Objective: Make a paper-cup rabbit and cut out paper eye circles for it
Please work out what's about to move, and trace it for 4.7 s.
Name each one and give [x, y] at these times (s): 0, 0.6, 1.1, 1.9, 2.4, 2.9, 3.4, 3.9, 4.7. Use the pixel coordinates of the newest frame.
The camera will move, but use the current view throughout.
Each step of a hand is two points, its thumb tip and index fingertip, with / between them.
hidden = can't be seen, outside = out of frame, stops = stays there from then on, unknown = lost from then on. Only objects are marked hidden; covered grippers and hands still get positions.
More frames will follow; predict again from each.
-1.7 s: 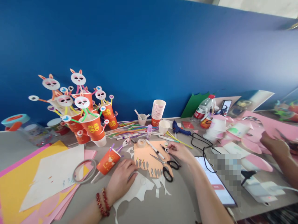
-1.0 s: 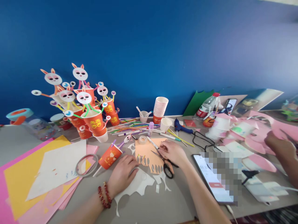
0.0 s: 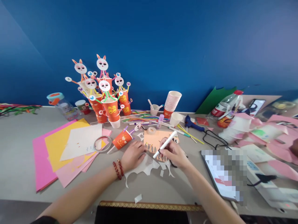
white marker with black cap: [165, 144] [165, 149] [164, 151] [165, 152] [165, 157] [165, 157] [177, 138] [164, 143] [153, 138]
white paper scrap with scalloped edge: [146, 165] [146, 165] [144, 171] [146, 174] [145, 172] [146, 173] [144, 171] stops
left hand: [145, 153]/[147, 152] [145, 157]/[148, 155] [146, 160]/[149, 158] [154, 159]/[154, 158] [152, 156]/[151, 156] [152, 156]/[152, 157] [148, 150]/[152, 146] [149, 145]/[151, 148] [141, 158]/[144, 157]
right hand: [160, 150]/[162, 149] [158, 154]/[159, 153] [157, 156]/[158, 156] [155, 156]/[156, 155] [154, 154]/[155, 156] [155, 153]/[155, 155] [178, 135]/[178, 138] [166, 145]/[162, 139] [184, 133]/[180, 132]

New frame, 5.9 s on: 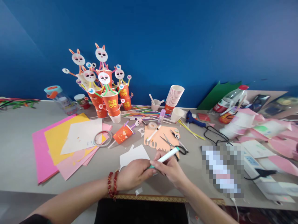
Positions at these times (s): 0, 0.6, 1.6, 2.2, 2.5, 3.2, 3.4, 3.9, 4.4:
white marker with green end: [166, 157] [184, 149] [163, 160] [161, 160] [161, 160] [161, 160] [164, 160] [162, 160] [162, 161]
green marker cap: [152, 167] [140, 157] [139, 165] stops
left hand: [156, 169]/[155, 174] [139, 158]/[143, 157] [138, 162]/[144, 163] stops
right hand: [151, 161]/[156, 166] [172, 146]/[175, 150] [154, 160]/[155, 163] stops

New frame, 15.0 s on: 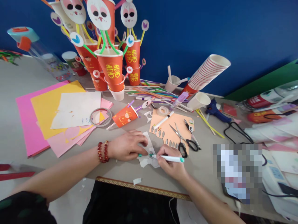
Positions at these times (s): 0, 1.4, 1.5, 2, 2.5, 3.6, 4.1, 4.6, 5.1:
white marker with green end: [170, 159] [171, 159] [170, 158] [171, 158] [171, 158] [173, 157] [173, 155] [179, 163] [178, 166]
left hand: [140, 152]/[147, 156] [140, 152]/[147, 156] [140, 152]/[147, 156] [140, 152]/[147, 156] [139, 152]/[147, 156] [139, 152]/[148, 156] [139, 152]/[148, 156] [140, 152]/[148, 156] [141, 161]/[149, 164]
right hand: [161, 155]/[161, 161] [161, 155]/[161, 160] [161, 155]/[161, 160] [161, 154]/[162, 160] [161, 154]/[162, 160] [162, 152]/[163, 158] [161, 150]/[161, 154] [166, 159]/[167, 164] [167, 161]/[167, 168]

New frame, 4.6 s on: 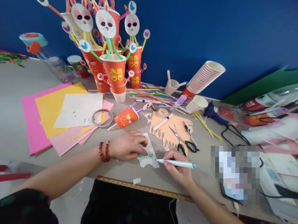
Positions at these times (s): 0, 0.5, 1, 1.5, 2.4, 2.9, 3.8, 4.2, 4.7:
left hand: [139, 152]/[147, 156] [141, 161]/[149, 164] stops

